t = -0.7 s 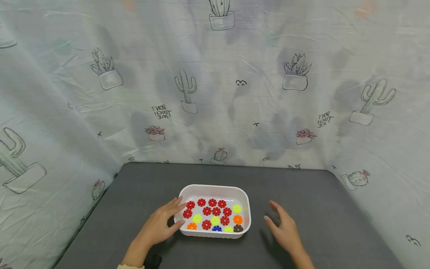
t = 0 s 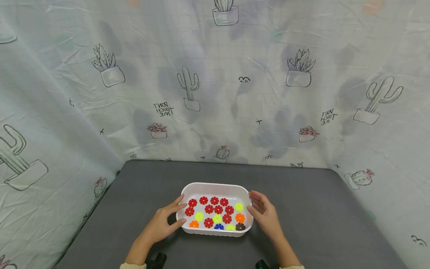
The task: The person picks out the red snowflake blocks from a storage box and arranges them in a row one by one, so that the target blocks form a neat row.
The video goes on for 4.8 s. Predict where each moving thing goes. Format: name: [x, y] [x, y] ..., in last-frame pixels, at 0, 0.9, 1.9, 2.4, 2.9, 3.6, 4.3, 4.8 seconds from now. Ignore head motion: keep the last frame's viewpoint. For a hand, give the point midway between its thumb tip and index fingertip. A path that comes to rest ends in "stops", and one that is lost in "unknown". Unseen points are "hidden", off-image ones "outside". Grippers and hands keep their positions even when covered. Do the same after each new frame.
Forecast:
right hand: [247, 200] [224, 197] [225, 207] [226, 211] [227, 212] [226, 212] [223, 212] [222, 205]

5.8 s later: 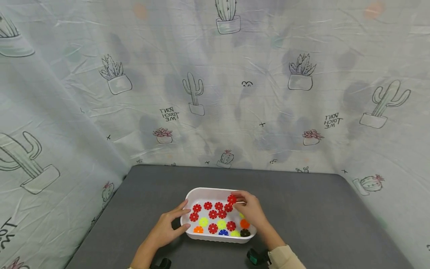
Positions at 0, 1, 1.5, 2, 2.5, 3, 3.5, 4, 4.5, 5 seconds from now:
red snowflake block: [232, 199] [264, 193] [271, 195] [273, 194] [272, 197] stops
right hand: [231, 201] [263, 194] [271, 196] [273, 195] [272, 197] [274, 197] [274, 195] [269, 197] [256, 194] [237, 195]

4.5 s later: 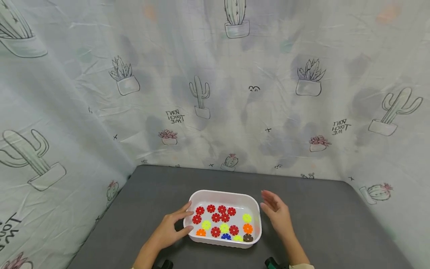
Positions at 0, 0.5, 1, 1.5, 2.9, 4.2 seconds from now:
right hand: [260, 198] [240, 199] [231, 208] [230, 219] [230, 235] [228, 234]

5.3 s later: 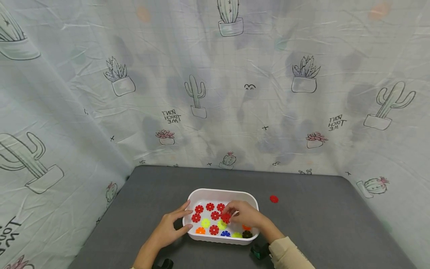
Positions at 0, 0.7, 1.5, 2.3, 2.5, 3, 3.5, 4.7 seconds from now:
red snowflake block: [226, 217] [228, 211] [259, 195] [279, 196] [282, 196] [285, 198] [284, 200] hidden
right hand: [224, 220] [227, 212] [260, 196] [280, 196] [283, 198] [285, 199] [287, 199] [260, 190]

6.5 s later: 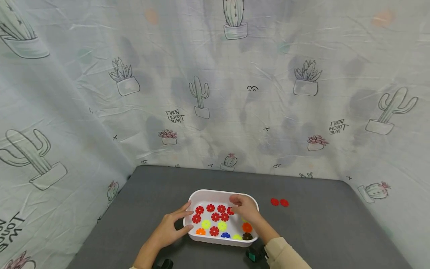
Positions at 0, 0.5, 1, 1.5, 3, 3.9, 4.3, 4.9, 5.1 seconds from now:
red snowflake block: [230, 211] [230, 211] [231, 210] [231, 211] [227, 201] [244, 194] [265, 193] [288, 199] [292, 199]
right hand: [228, 206] [229, 212] [228, 212] [228, 215] [226, 203] [244, 195] [265, 194] [291, 201] [294, 202]

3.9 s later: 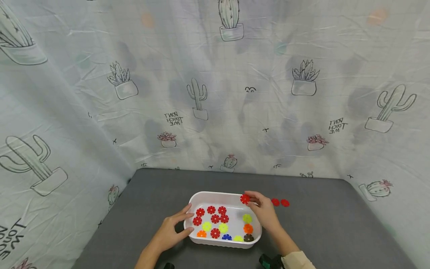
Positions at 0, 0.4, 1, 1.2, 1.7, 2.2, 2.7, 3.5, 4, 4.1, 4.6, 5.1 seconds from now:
red snowflake block: [245, 199] [266, 196] [290, 201] [294, 201] [295, 203] stops
right hand: [245, 199] [267, 197] [292, 202] [296, 203] [298, 204] [298, 205] [301, 204] [286, 202] [263, 200] [257, 201] [232, 202] [222, 206]

